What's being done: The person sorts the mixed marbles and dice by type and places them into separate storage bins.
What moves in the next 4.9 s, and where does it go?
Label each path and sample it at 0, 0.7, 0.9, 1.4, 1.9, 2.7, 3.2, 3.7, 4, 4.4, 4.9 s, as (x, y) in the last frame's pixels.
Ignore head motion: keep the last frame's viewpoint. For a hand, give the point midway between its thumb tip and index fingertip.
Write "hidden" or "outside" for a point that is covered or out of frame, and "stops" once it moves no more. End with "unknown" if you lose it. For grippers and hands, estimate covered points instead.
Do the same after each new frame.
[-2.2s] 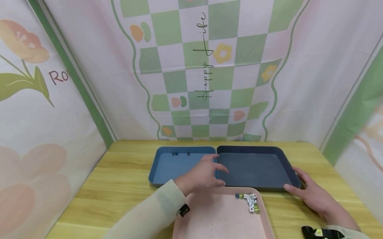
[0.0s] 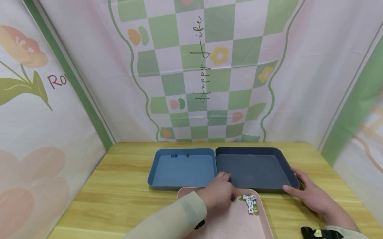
blue glass marble: (233, 198) (232, 199) (231, 199) (228, 200) (229, 200) hidden hidden hidden (201, 172) (192, 169) (183, 163)
left hand: (242, 198) (240, 203) (239, 201) (236, 201) (237, 204) (239, 196) (233, 184) (221, 177) (211, 173) (202, 169) (194, 163)

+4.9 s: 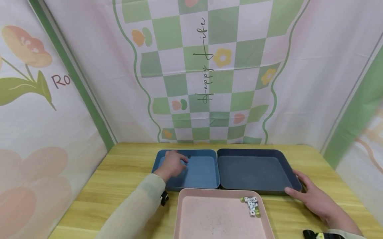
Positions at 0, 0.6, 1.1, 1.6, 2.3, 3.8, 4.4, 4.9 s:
blue glass marble: (186, 163) (190, 165) (213, 158) stops
left hand: (195, 164) (193, 160) (194, 162) (200, 163) (226, 177) (252, 199) (254, 203) (249, 202)

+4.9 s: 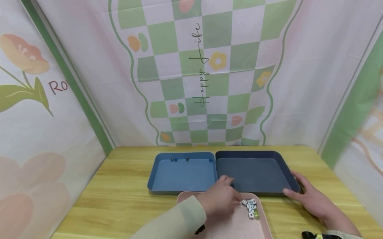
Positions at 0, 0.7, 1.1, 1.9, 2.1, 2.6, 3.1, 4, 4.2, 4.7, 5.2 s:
yellow-green glass marble: hidden hidden hidden hidden hidden hidden hidden (172, 162) (169, 161) (165, 161) (160, 162)
left hand: (247, 204) (225, 202) (226, 202) (230, 200) (230, 197) (226, 191) (216, 179) (180, 162) (176, 162) (171, 158) (171, 160)

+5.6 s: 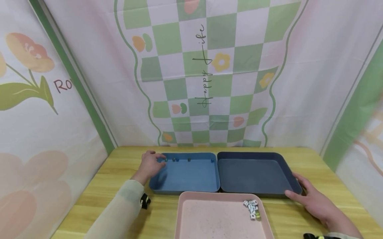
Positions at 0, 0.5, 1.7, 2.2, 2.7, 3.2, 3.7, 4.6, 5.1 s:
white die: (253, 216) (253, 216) (253, 216) (253, 216) (253, 216) (251, 218) (250, 220) (243, 218) (240, 217)
left hand: (174, 161) (177, 161) (237, 195) (258, 209) (262, 217) (264, 221) (261, 221) (255, 221) (250, 219)

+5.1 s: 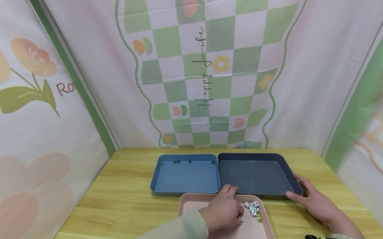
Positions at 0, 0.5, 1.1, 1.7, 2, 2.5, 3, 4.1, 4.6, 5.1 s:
white die: (241, 218) (242, 214) (235, 198) (226, 179) (225, 174) (231, 175) (222, 167) stops
left hand: (251, 221) (251, 217) (244, 201) (236, 181) (234, 176) (240, 161) (238, 164) (255, 197) (262, 210) (264, 218)

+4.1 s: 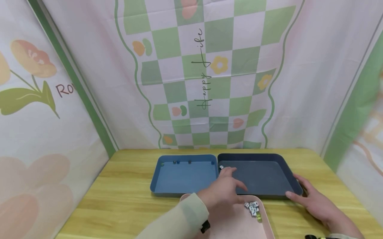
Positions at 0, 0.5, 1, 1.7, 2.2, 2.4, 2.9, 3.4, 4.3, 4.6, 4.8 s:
white die: (254, 214) (254, 214) (253, 215) (249, 217) (246, 221) (245, 222) (243, 224) (242, 224) (244, 200) (238, 190) (235, 184)
left hand: (254, 197) (261, 210) (263, 217) (258, 220) (256, 224) (255, 225) (254, 228) (251, 225) (252, 202) (247, 193) (244, 188)

